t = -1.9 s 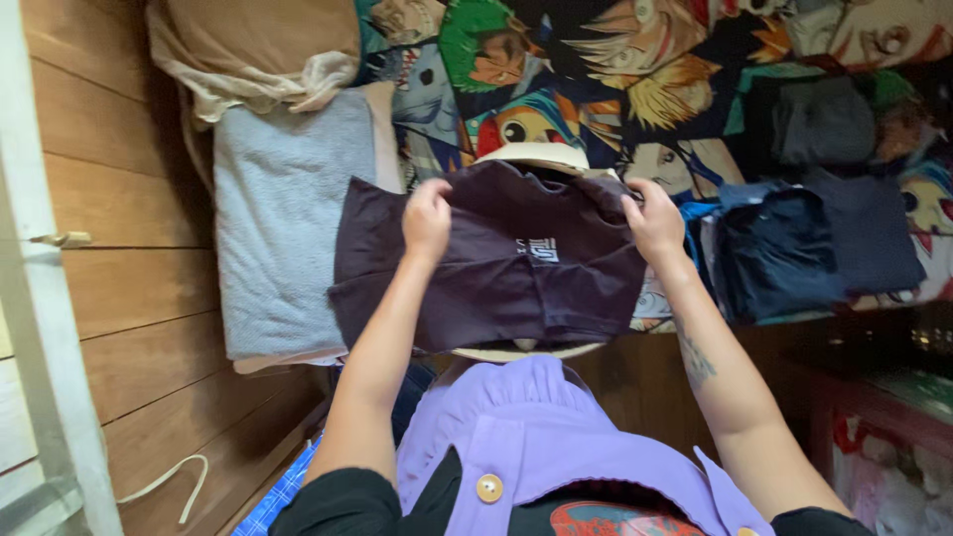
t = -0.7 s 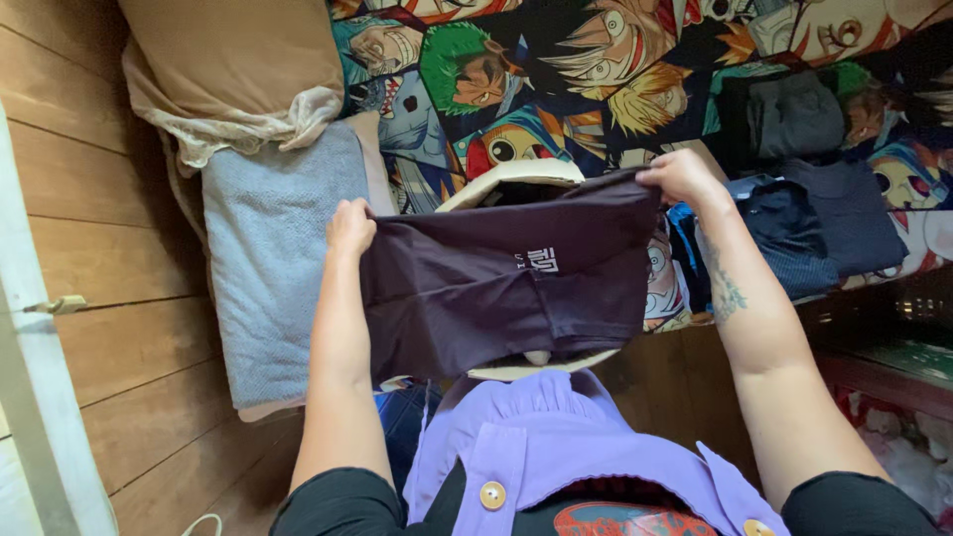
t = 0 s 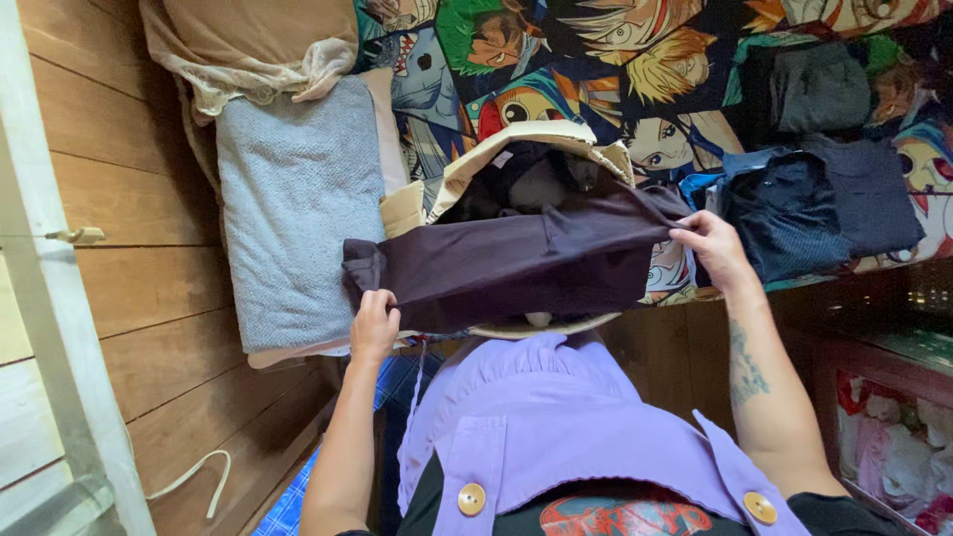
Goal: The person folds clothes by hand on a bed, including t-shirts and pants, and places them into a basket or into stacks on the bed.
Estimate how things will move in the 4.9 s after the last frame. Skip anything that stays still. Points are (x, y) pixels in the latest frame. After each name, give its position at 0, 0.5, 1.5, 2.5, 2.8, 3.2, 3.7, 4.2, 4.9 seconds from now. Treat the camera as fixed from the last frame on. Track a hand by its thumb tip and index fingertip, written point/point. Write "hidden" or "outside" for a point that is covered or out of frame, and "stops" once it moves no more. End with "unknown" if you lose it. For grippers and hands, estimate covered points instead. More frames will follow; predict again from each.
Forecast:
dark t-shirt with red and white logo: (514, 268) (503, 275) (506, 269) (473, 288) (461, 284) (460, 286) (479, 285) (525, 281) (539, 272)
left hand: (396, 309)/(393, 302) (426, 296)/(428, 282) (551, 248)/(564, 224) (350, 287)/(336, 292) (361, 285)/(345, 281) (352, 326)/(341, 342) (356, 310)/(356, 302) (504, 318)/(500, 289) (443, 266)/(444, 259)
right hand: (672, 235)/(676, 230) (638, 269)/(647, 262) (663, 199)/(651, 211) (453, 277)/(438, 268) (411, 334)/(406, 322) (415, 344)/(411, 338) (434, 355)/(412, 320) (448, 357)/(438, 329) (462, 362)/(459, 341)

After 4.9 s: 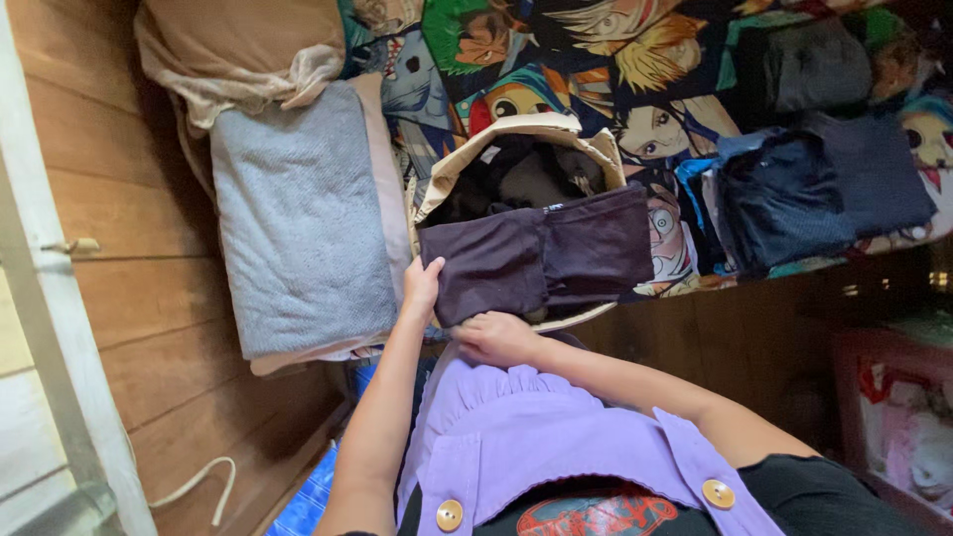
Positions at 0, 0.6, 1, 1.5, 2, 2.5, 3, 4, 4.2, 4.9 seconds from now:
dark t-shirt with red and white logo: (536, 258) (621, 246) (606, 253) (764, 233) (906, 290) (920, 180) (796, 199) (798, 213) stops
left hand: (444, 260)/(446, 254) (614, 257)/(604, 233) (543, 260)/(552, 261) (713, 285)/(729, 252) (781, 289)/(755, 275) (806, 217)/(795, 186) (716, 234)/(703, 211) (535, 267)/(515, 239) (507, 266)/(481, 246) (473, 264)/(460, 248)
right hand: (465, 354)/(462, 333) (559, 289)/(550, 284) (591, 283)/(571, 272) (729, 270)/(696, 275) (907, 211)/(847, 211) outside/(892, 199) (820, 231)/(828, 216) (575, 294)/(567, 275) (552, 283)/(547, 262) (571, 202)/(564, 192)

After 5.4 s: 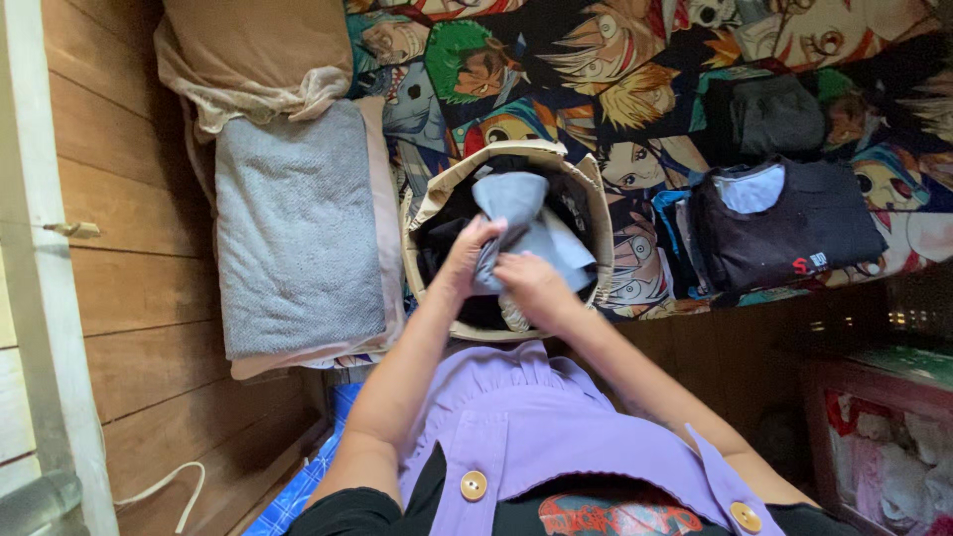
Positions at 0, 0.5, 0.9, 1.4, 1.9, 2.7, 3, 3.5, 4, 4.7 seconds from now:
gray-blue t-shirt: (518, 226) (524, 199) (589, 243) (532, 228) (535, 246) (577, 176) (548, 200) (534, 88) (479, 88) (457, 190)
left hand: (491, 222)/(509, 215) (536, 283)/(548, 274) (535, 344)/(563, 341) (526, 226)/(547, 217) (503, 234)/(514, 235) (480, 224)/(471, 219) (417, 215)/(405, 219) (231, 243)/(235, 235) (65, 220)/(65, 222) (287, 473)/(323, 436)
right hand: (510, 286)/(498, 271) (545, 240)/(525, 239) (613, 205)/(581, 195) (537, 269)/(542, 214) (565, 219)/(558, 215) (726, 65)/(715, 58) (691, 117)/(681, 96) outside outside outside

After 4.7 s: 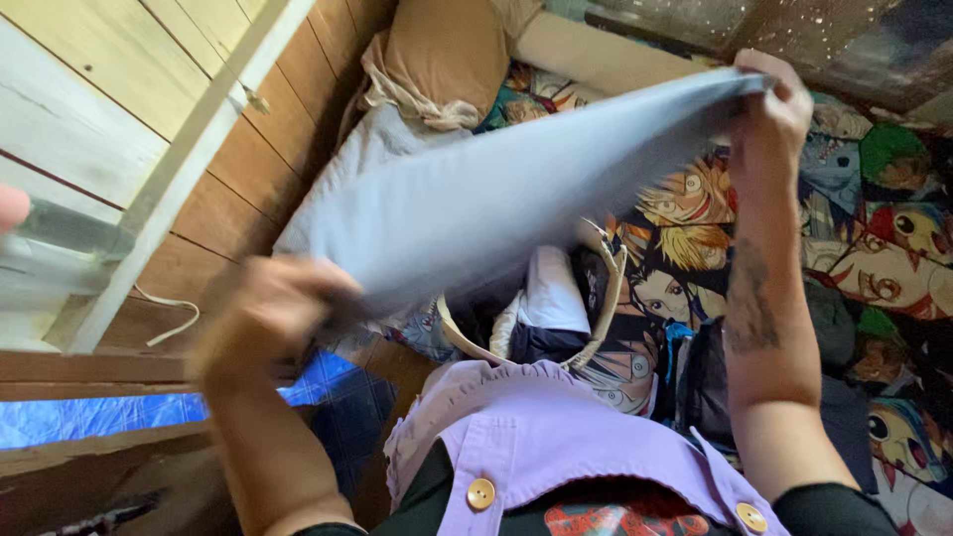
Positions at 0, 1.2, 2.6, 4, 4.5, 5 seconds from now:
gray-blue t-shirt: (514, 201) (531, 303) (574, 203) (524, 306) (519, 299) (524, 318)
left hand: (297, 289)/(334, 284) (427, 225)/(430, 227) (351, 156)/(356, 145) (450, 252)/(460, 246) (410, 253)/(412, 243) (405, 265)/(403, 259)
right hand: (753, 78)/(743, 70) (655, 347)/(644, 340) (767, 290)/(780, 271) (623, 266)/(609, 257) (637, 303)/(645, 299) (607, 374)/(613, 371)

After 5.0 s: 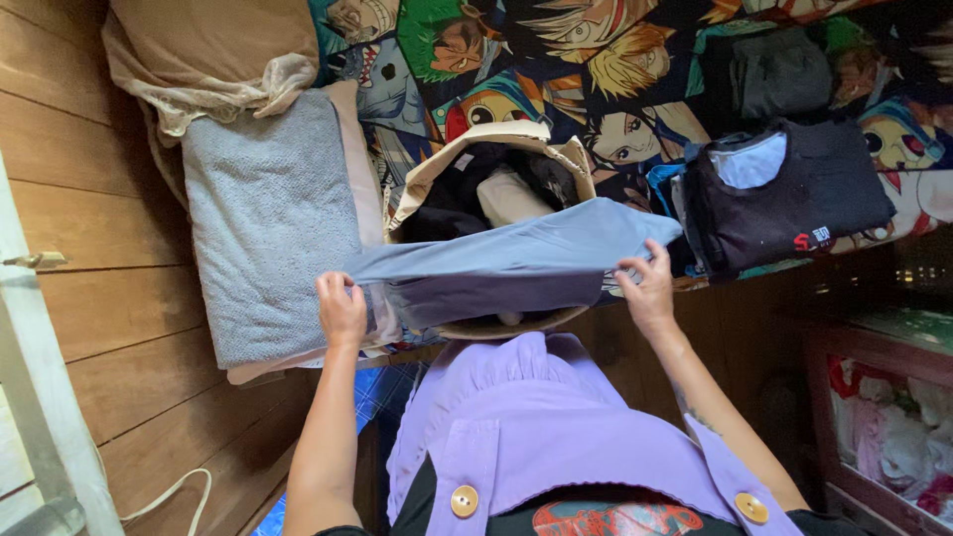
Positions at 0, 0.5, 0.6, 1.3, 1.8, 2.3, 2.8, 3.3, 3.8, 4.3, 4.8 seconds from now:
gray-blue t-shirt: (506, 268) (493, 271) (495, 273) (503, 243) (525, 242) (463, 265) (458, 267) (452, 272) (401, 283) (527, 306) (769, 238)
left hand: (355, 288)/(349, 284) (363, 261)/(364, 244) (366, 256)/(367, 239) (400, 244)/(401, 229) (505, 308)/(511, 289) (472, 251)/(478, 240) (501, 259)/(477, 242) (504, 262)/(512, 256) (363, 286)/(359, 275) (498, 306)/(507, 257) (718, 210)/(716, 197)
right hand: (616, 274)/(620, 267) (606, 218)/(596, 219) (607, 210)/(595, 211) (613, 193)/(602, 206) (658, 207)/(649, 194) (526, 252)/(526, 231) (526, 259)/(534, 254) (506, 246)/(491, 252) (445, 268)/(439, 262) (531, 305)/(505, 287) (813, 223)/(797, 208)

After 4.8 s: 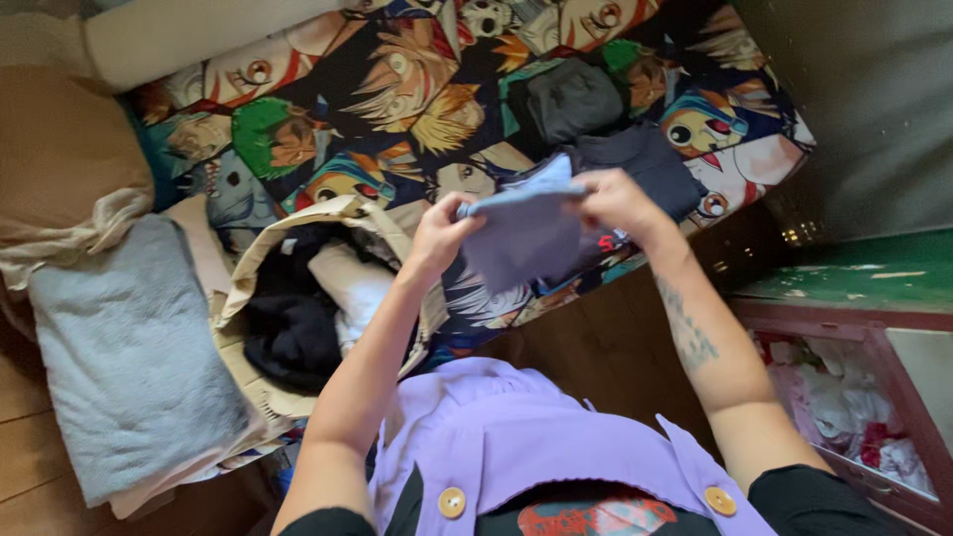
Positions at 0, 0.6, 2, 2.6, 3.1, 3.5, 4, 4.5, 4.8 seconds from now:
gray-blue t-shirt: (524, 235) (573, 212) (556, 219) stops
white garment: (354, 290) (354, 290) (347, 288) (292, 322) (301, 309) (307, 316) (359, 310) (333, 314) (343, 310)
left hand: (485, 222)/(481, 212) (580, 281)/(574, 268) (348, 303)/(350, 294) (173, 324)/(172, 316) (286, 321)/(288, 297) (160, 339)/(172, 329) (175, 329)/(160, 322) (408, 305)/(418, 272) (323, 318)/(330, 299)
right hand: (575, 212)/(561, 203) (615, 225)/(602, 228) (384, 331)/(383, 288) (311, 262)/(313, 266) (285, 290)/(280, 274) (394, 257)/(387, 245) (468, 222)/(466, 219) (408, 254)/(407, 244) (418, 290)/(432, 279)

